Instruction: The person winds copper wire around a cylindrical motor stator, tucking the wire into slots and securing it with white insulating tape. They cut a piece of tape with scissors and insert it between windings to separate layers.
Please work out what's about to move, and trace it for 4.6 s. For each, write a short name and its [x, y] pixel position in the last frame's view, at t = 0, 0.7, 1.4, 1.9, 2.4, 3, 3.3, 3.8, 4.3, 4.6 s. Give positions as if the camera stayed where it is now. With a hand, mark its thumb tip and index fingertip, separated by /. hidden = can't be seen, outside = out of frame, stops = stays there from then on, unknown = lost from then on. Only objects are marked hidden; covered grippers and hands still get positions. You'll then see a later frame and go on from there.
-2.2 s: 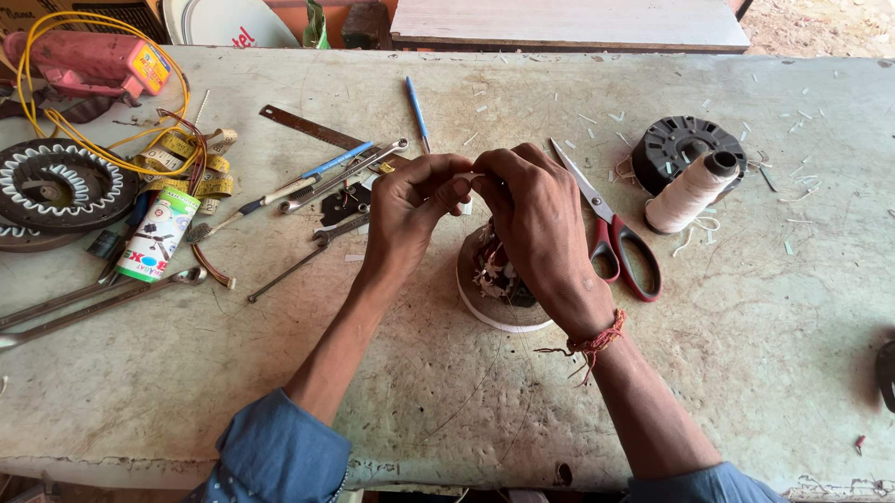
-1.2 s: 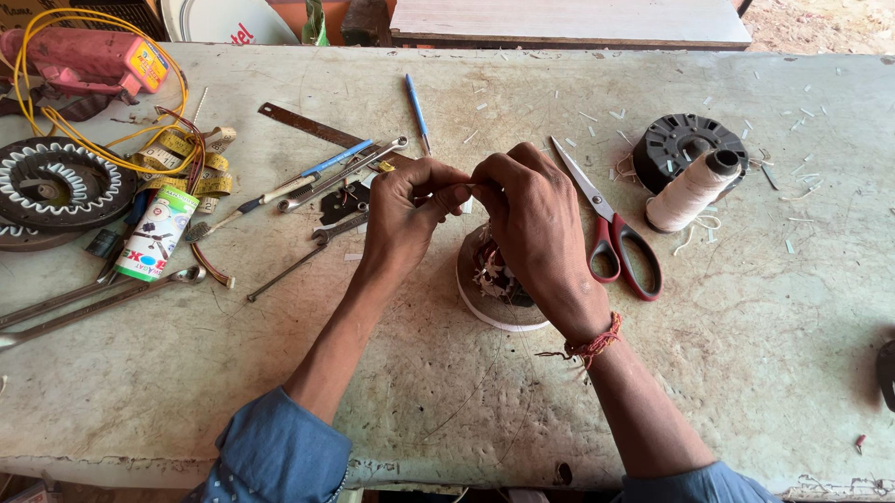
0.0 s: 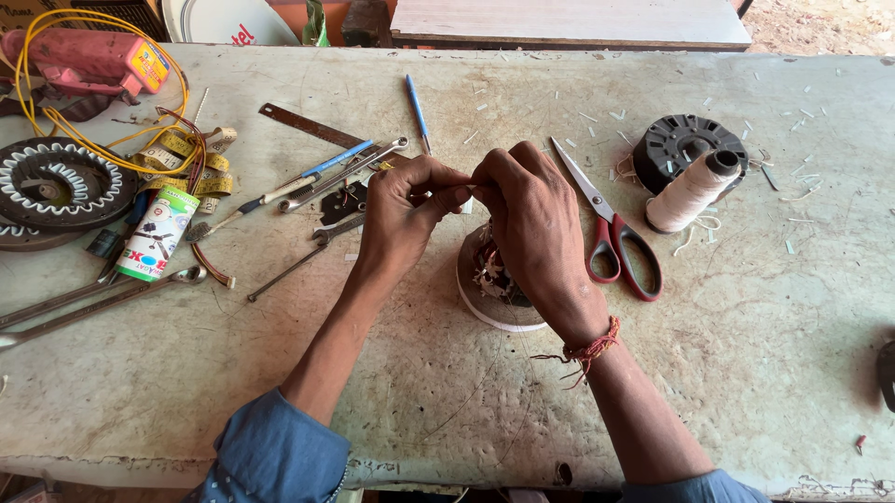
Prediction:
motor stator with copper windings: [503, 265] [503, 265] [503, 265] [516, 253] [521, 247] stops
small white insulation strip: [470, 186] [470, 185] [466, 182] [472, 191] [488, 215] hidden hidden hidden hidden hidden
left hand: [470, 192]/[471, 183] [470, 192]/[471, 183] [462, 185]/[458, 183] [463, 197]/[465, 195] [471, 215]/[474, 210] [488, 244]/[484, 240] [490, 245]/[483, 246] [489, 242]/[487, 239] [470, 240]/[480, 241] [458, 231]/[467, 249]
right hand: [476, 184]/[487, 181] [475, 185]/[486, 181] [461, 202]/[484, 154] [507, 313]/[508, 202] [508, 313]/[521, 208] [506, 312]/[523, 206] stops

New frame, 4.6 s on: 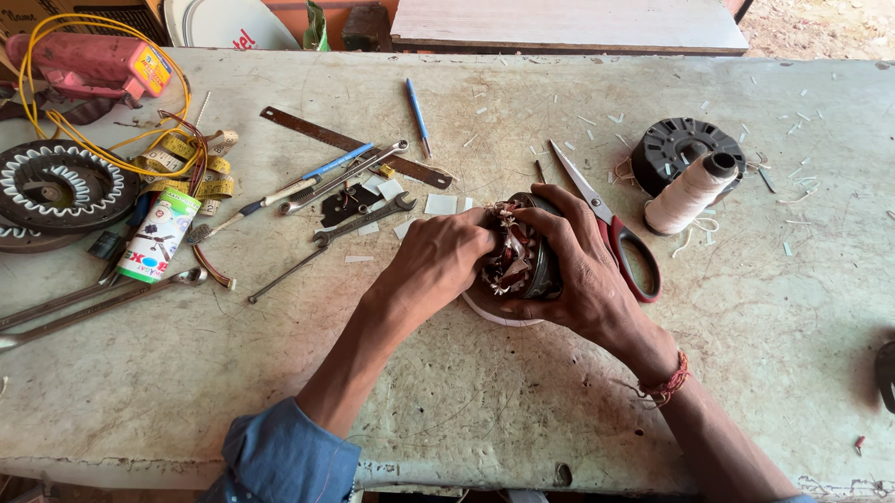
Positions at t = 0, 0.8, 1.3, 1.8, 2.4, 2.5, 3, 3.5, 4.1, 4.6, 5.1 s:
left hand: [458, 233]/[467, 251] [475, 248]/[479, 248] [481, 246]/[493, 245] [491, 261]/[502, 221] [491, 263]/[480, 214] [492, 263]/[490, 219] [499, 260]/[498, 226] [475, 257]/[485, 235] [462, 267]/[453, 269] [473, 264]/[460, 272] [483, 259]/[472, 197]

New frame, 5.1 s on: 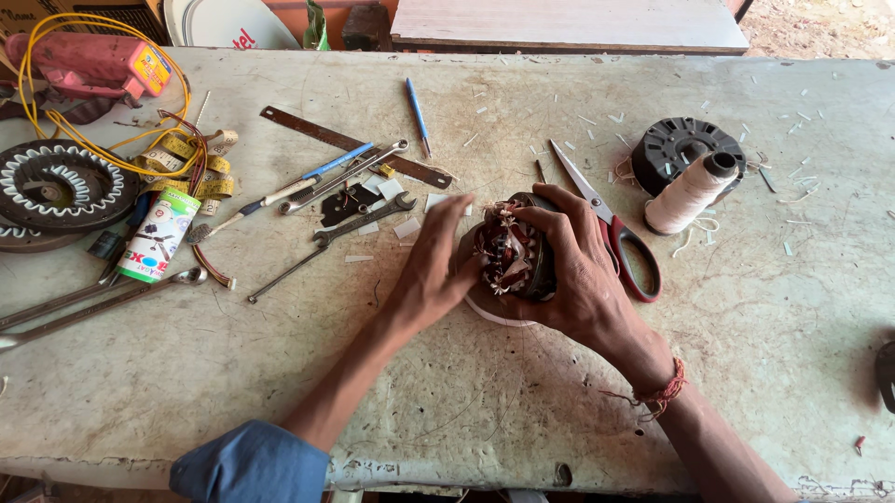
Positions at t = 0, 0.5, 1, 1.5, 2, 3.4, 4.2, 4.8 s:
motor stator with copper windings: [517, 250] [519, 249] [523, 213] [531, 240] [526, 251] stops
left hand: [483, 258]/[472, 197] [493, 250]/[478, 206] [463, 222]/[454, 195] [463, 227]/[456, 205] [487, 247]/[468, 242] [480, 276]/[488, 234] [480, 270]/[483, 233] [478, 267]/[481, 253]
right hand: [495, 304]/[520, 209] [496, 306]/[520, 210] [510, 261]/[505, 173] [532, 276]/[506, 198] [548, 249]/[522, 183] [540, 254]/[533, 229] [548, 255]/[551, 240] [538, 248]/[542, 236]

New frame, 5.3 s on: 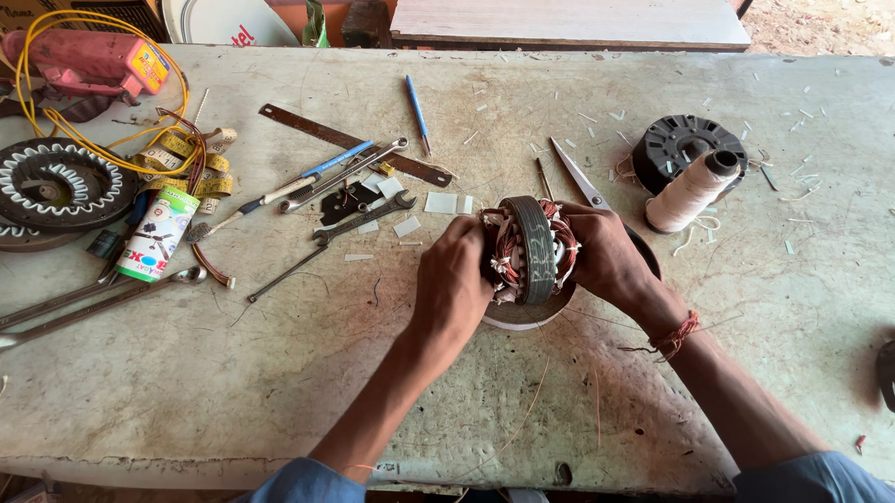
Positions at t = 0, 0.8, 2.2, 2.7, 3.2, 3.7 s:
left hand: [461, 261]/[476, 235] [474, 257]/[492, 200] [495, 271]/[502, 232] [463, 261]/[472, 255] [472, 257]/[477, 250] [465, 245]/[470, 248]
right hand: [540, 248]/[541, 232] [540, 257]/[535, 201] [538, 257]/[532, 230] [536, 252]/[536, 237] [538, 256]/[539, 240] [538, 257]/[540, 243]

